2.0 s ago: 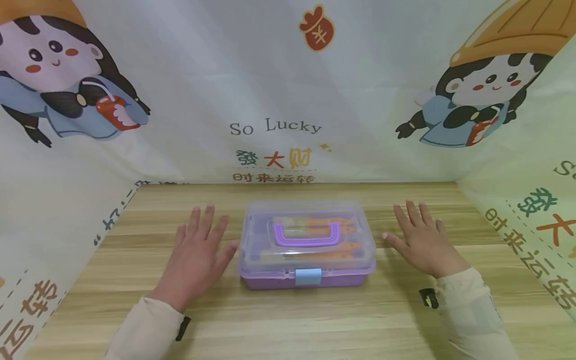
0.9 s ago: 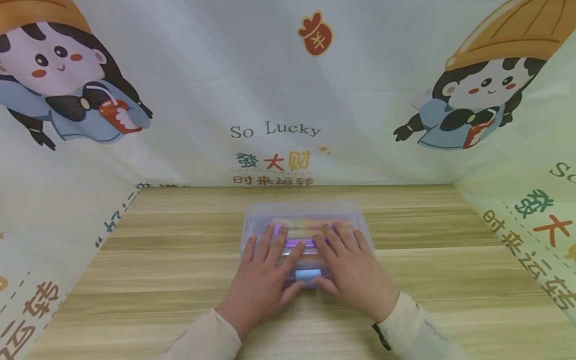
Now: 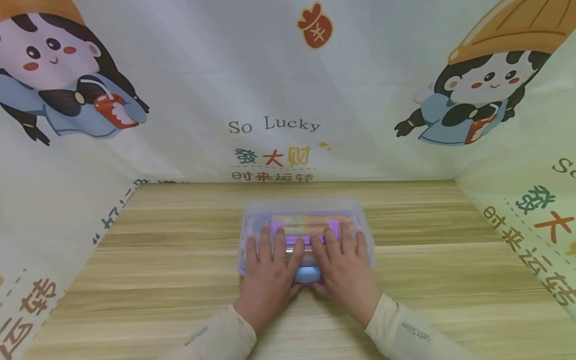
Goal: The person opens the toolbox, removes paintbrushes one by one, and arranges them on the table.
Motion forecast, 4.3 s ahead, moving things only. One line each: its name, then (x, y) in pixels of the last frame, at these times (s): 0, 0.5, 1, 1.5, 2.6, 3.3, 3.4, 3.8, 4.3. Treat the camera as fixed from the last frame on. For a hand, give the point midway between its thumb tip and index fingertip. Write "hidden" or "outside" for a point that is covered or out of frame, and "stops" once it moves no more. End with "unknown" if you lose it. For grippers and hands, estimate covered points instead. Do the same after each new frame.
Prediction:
left hand: (294, 256) (294, 254) (293, 254) (298, 258) (286, 267) (267, 251) (268, 251) (269, 248) (265, 235)
right hand: (305, 255) (306, 254) (307, 255) (305, 258) (308, 259) (331, 247) (330, 247) (331, 245) (337, 230)

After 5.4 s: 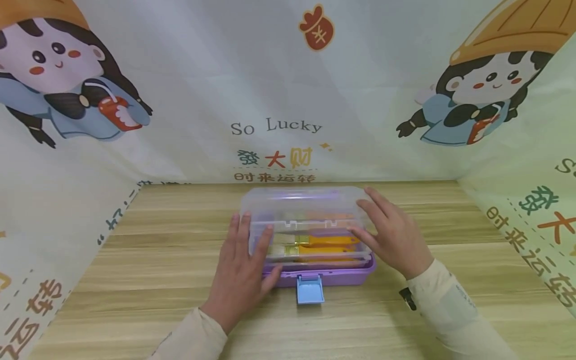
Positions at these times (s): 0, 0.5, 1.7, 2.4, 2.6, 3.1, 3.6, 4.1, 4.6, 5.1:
purple toolbox with clear lid: (309, 243) (308, 241) (308, 235) stops
left hand: (269, 243) (273, 243) (279, 246) (277, 243) (277, 243) (276, 241) (278, 238) (287, 241) stops
right hand: (343, 213) (342, 201) (338, 167) (329, 168) (314, 196) (302, 212) (302, 206) (302, 200) (301, 194) (296, 190)

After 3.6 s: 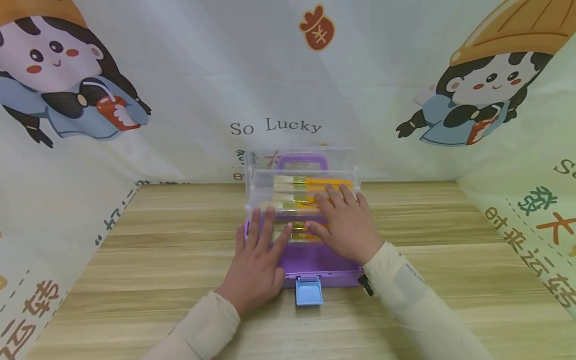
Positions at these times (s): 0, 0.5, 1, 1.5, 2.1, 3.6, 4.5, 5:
right hand: (301, 206) (302, 201) (301, 195) (296, 191) (295, 188) (291, 208) (296, 209) (298, 206)

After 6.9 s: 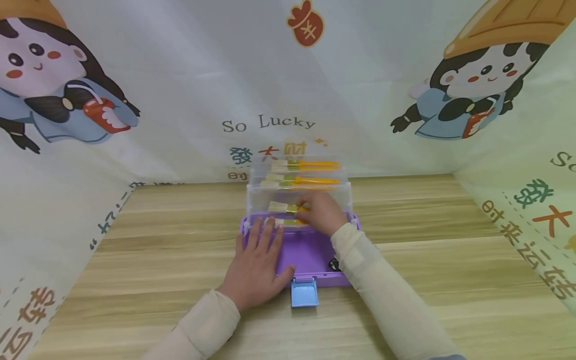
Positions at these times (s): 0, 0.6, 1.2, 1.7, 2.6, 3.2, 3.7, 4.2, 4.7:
orange-handled paintbrush: (306, 210) (304, 211) (305, 210) (305, 210) (304, 204) (312, 203) (336, 196) (357, 188) (382, 188)
right hand: (289, 209) (287, 212) (288, 209) (287, 211) (286, 203) (293, 203) (316, 197) (338, 188) (359, 188)

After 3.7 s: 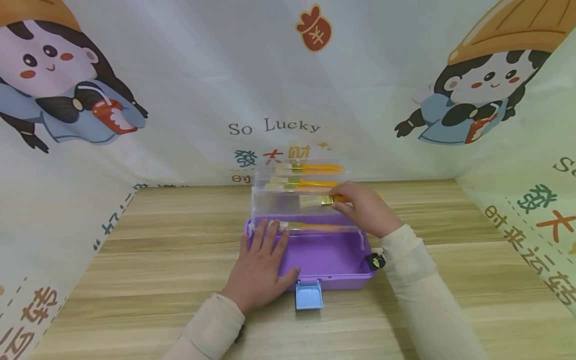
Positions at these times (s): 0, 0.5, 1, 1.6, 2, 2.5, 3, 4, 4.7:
orange-handled paintbrush: (340, 199) (361, 191) (385, 192) (390, 204) (388, 208) stops
right hand: (320, 200) (342, 191) (363, 191) (370, 202) (367, 206) (367, 208) (362, 186) (290, 213) (294, 213)

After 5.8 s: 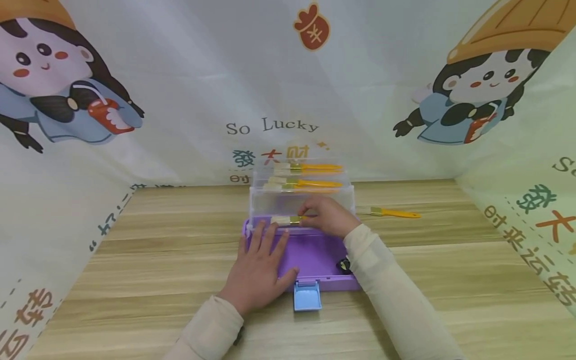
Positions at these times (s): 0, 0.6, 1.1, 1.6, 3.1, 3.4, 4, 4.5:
orange-handled paintbrush: (311, 220) (311, 217) (310, 213) (315, 204) (400, 217) (398, 224) (395, 226) (394, 227)
right hand: (292, 218) (290, 216) (289, 213) (294, 203) (376, 218) (373, 223) (370, 222) (344, 190)

